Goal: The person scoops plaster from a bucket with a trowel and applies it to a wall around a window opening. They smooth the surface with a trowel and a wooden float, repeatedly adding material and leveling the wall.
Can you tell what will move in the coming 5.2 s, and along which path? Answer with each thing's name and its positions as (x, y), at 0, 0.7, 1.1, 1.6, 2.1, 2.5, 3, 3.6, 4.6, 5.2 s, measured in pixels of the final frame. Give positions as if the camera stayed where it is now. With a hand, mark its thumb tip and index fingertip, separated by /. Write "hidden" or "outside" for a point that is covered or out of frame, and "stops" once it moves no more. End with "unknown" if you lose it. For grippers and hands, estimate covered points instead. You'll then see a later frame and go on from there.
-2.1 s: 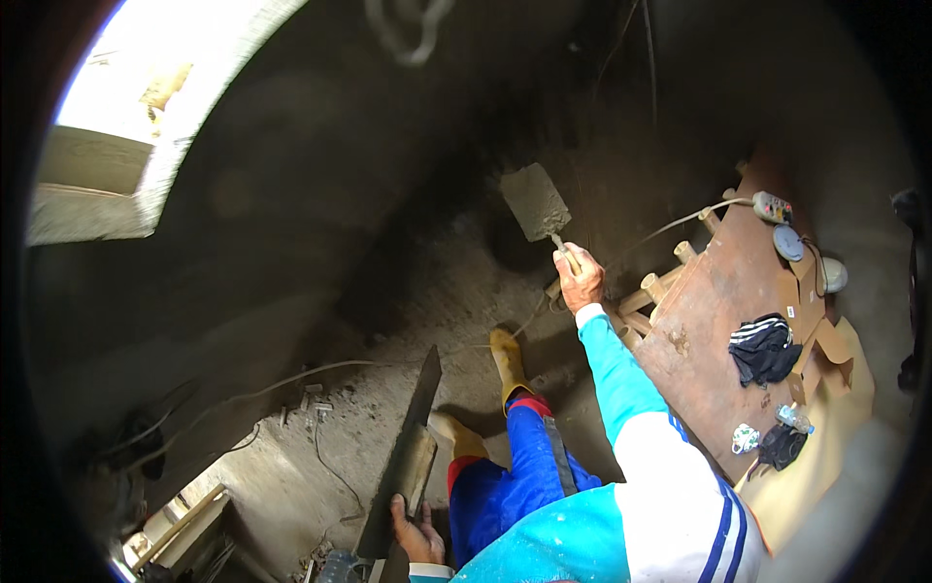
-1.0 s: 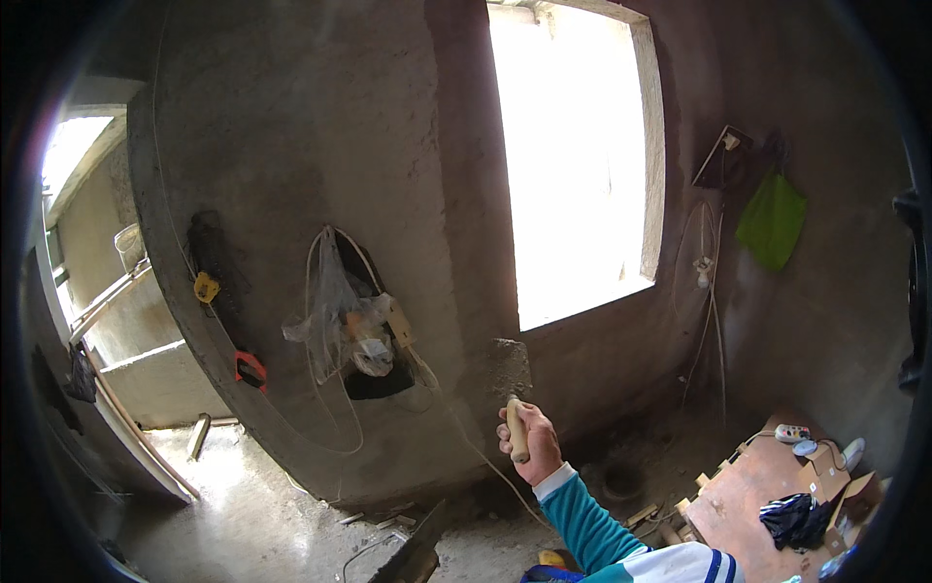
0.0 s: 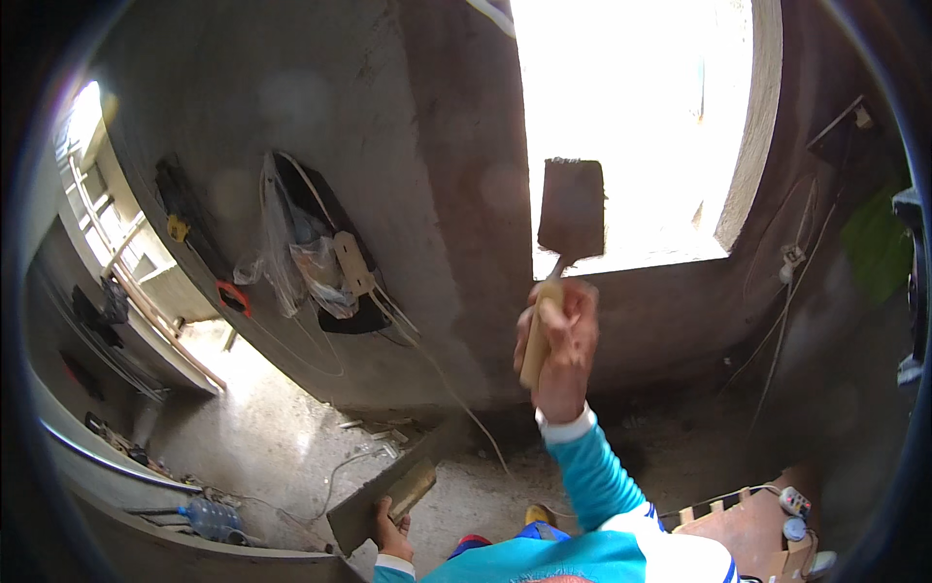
metal trowel with wooden handle: (566, 233) (479, 407) (596, 484) (589, 509) (608, 504) (643, 464) (634, 278) (567, 277) (591, 314) (610, 480)
long wooden plastering float: (390, 493) (363, 502) (381, 481) (421, 477) (463, 488) (459, 495) (445, 496) (419, 517) (433, 506) (455, 492)
left hand: (386, 500)/(384, 501) (358, 509)/(357, 511) (364, 494)/(364, 493) (396, 494)/(396, 495) (437, 501)/(433, 504) (437, 503)/(431, 509) (424, 513)/(421, 516) (398, 535)/(397, 539) (413, 523)/(409, 526) (431, 505)/(424, 510)
right hand: (553, 307)/(554, 285) (480, 456)/(478, 432) (568, 510)/(571, 514) (582, 508)/(580, 512) (616, 487)/(610, 493) (636, 467)/(633, 469) (639, 287)/(637, 300) (574, 279)/(574, 288) (632, 340)/(625, 327) (622, 465)/(617, 466)

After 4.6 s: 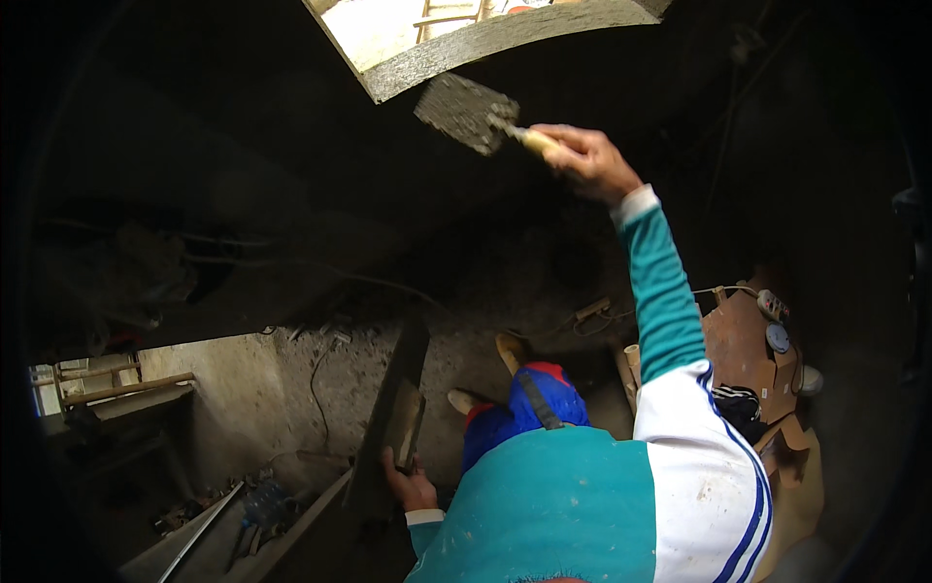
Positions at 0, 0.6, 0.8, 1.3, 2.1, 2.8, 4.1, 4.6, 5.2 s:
metal trowel with wooden handle: (481, 120) (568, 291) (573, 302) (573, 288) (573, 288) hidden hidden hidden hidden
long wooden plastering float: (396, 418) (407, 398) (418, 391) (442, 350) (387, 311) hidden hidden (261, 32) hidden
left hand: (386, 452)/(387, 448) (389, 433)/(389, 432) (395, 423)/(393, 424) (424, 383)/(413, 378) (355, 412)/(386, 381) (294, 364)/(307, 350) (313, 328)/(325, 318) (316, 319)/(327, 308) (291, 322)/(302, 311)
right hand: (548, 155)/(533, 135) (577, 283)/(571, 284) (581, 289)/(578, 293) (581, 298)/(574, 305) (393, 330)/(421, 291) unknown

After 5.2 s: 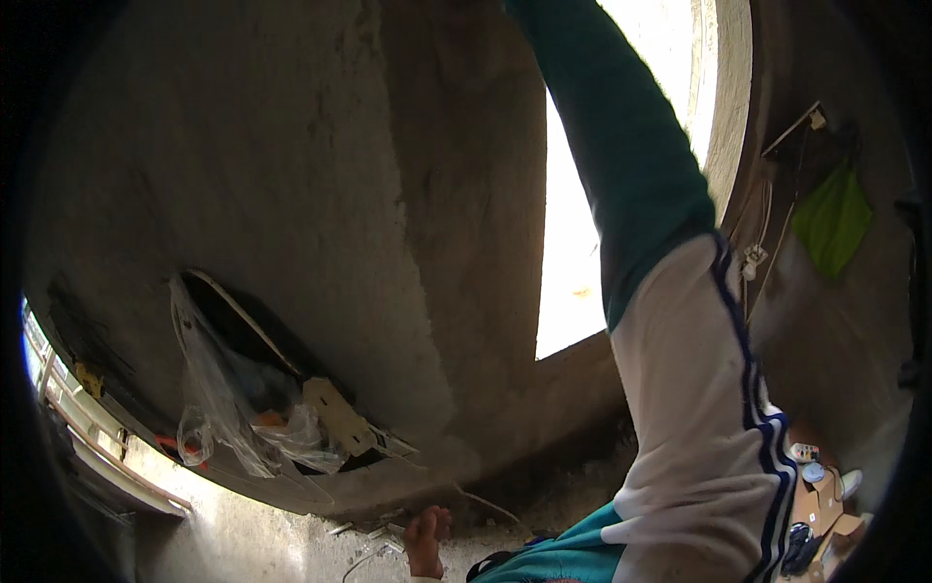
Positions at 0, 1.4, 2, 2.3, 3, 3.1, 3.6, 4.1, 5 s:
long wooden plastering float: (488, 29) (425, 72) (495, 332) (498, 96) outside outside (509, 228) (495, 281) (593, 422)
left hand: (430, 516)/(436, 510) (415, 538)/(415, 529) (428, 520)/(431, 513) (430, 496)/(434, 491) (430, 500)/(435, 497) (432, 507)/(437, 504) (440, 521)/(447, 517) (450, 550)/(455, 543) (562, 451)/(562, 442)
right hand: outside (403, 96)/(440, 54) (491, 364)/(517, 354) (494, 117)/(522, 93) outside (470, 1)/outside (498, 245)/(511, 221) (473, 284)/(503, 256) (602, 453)/(602, 439)

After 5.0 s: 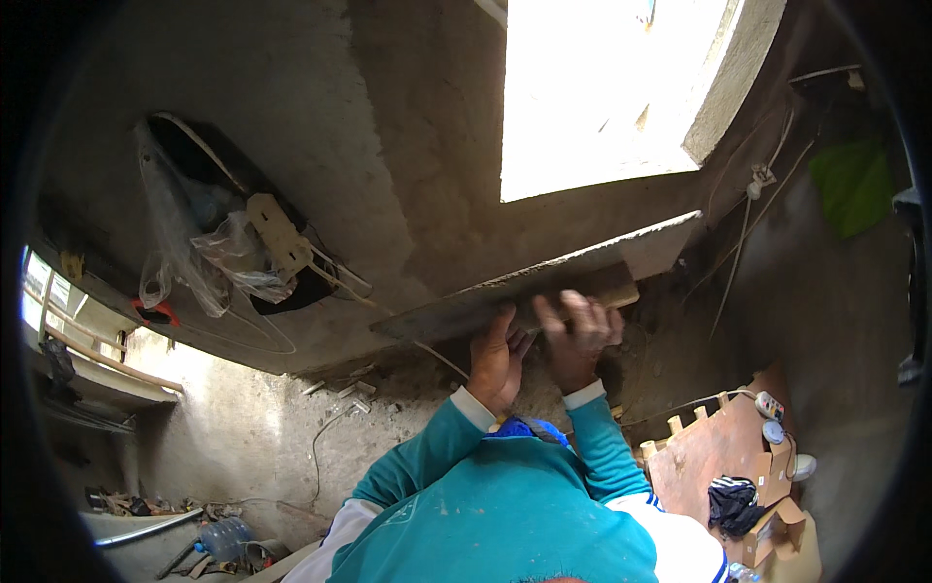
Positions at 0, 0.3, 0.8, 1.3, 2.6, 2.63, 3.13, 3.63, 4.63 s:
long wooden plastering float: (546, 284) (575, 285) (475, 192) outside hidden hidden (458, 136) hidden (504, 22)
left hand: (507, 312)/(511, 303) (507, 294)/(522, 283) (441, 369)/(452, 364) unknown
right hand: (552, 323)/(553, 305) (604, 286)/(622, 273) (470, 213)/(503, 191) (444, 1)/outside unknown

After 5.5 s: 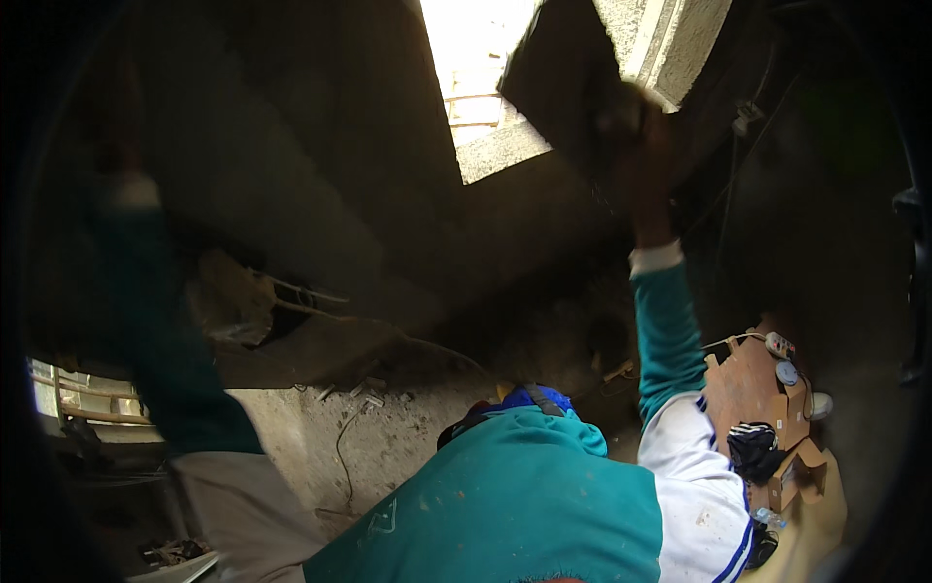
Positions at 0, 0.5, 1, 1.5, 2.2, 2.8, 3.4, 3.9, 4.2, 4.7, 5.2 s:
long wooden plastering float: (582, 95) (476, 387) (477, 363) (565, 228) (475, 75) (445, 73) (443, 75) (442, 76) (433, 52) (435, 57) (448, 41)
right hand: (603, 114)/(623, 88) (486, 409)/(475, 397) (492, 430)/(485, 425) (578, 242)/(576, 211) (487, 74)/(488, 46) (444, 65)/(444, 39) unknown

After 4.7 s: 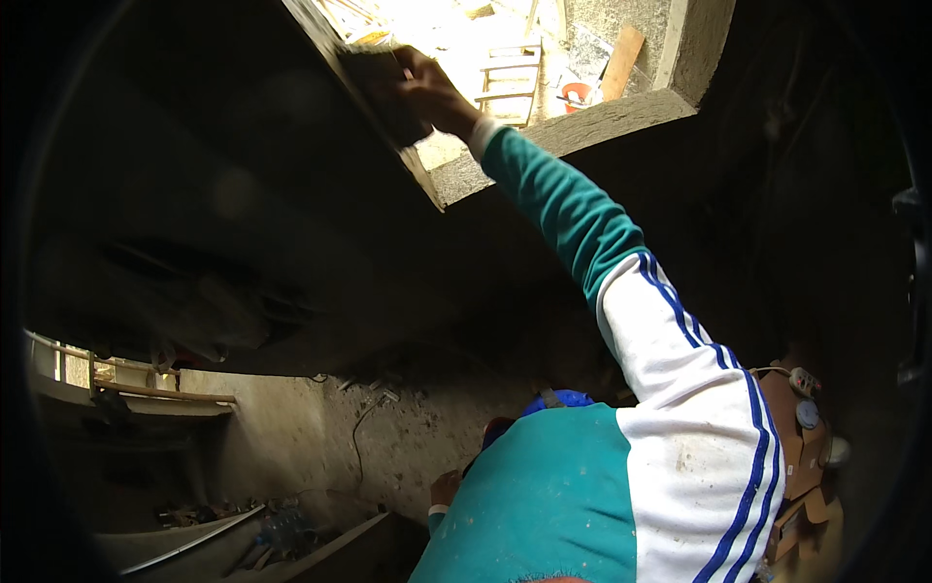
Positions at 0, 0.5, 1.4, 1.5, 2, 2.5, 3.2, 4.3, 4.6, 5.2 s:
long wooden plastering float: (376, 95) (383, 77) (557, 133) (549, 148) (547, 201) (547, 201) (547, 201) (547, 201) hidden hidden
left hand: (461, 476)/(459, 469) (464, 476)/(461, 471) (471, 497)/(469, 495) (472, 500)/(471, 499) (434, 413)/(470, 401) (388, 456)/(402, 411) (498, 498)/(493, 488) (513, 505)/(506, 502) (521, 453)/(517, 450) (591, 362)/(579, 357)
right hand: (369, 82)/(376, 59) (397, 50)/(397, 39) (581, 107)/(563, 90) (579, 104)/(562, 90) (492, 322)/(473, 309) (449, 440)/(429, 437) (564, 458)/(562, 448) (578, 469)/(582, 470) (603, 393)/(608, 393) (604, 370)/(612, 377)

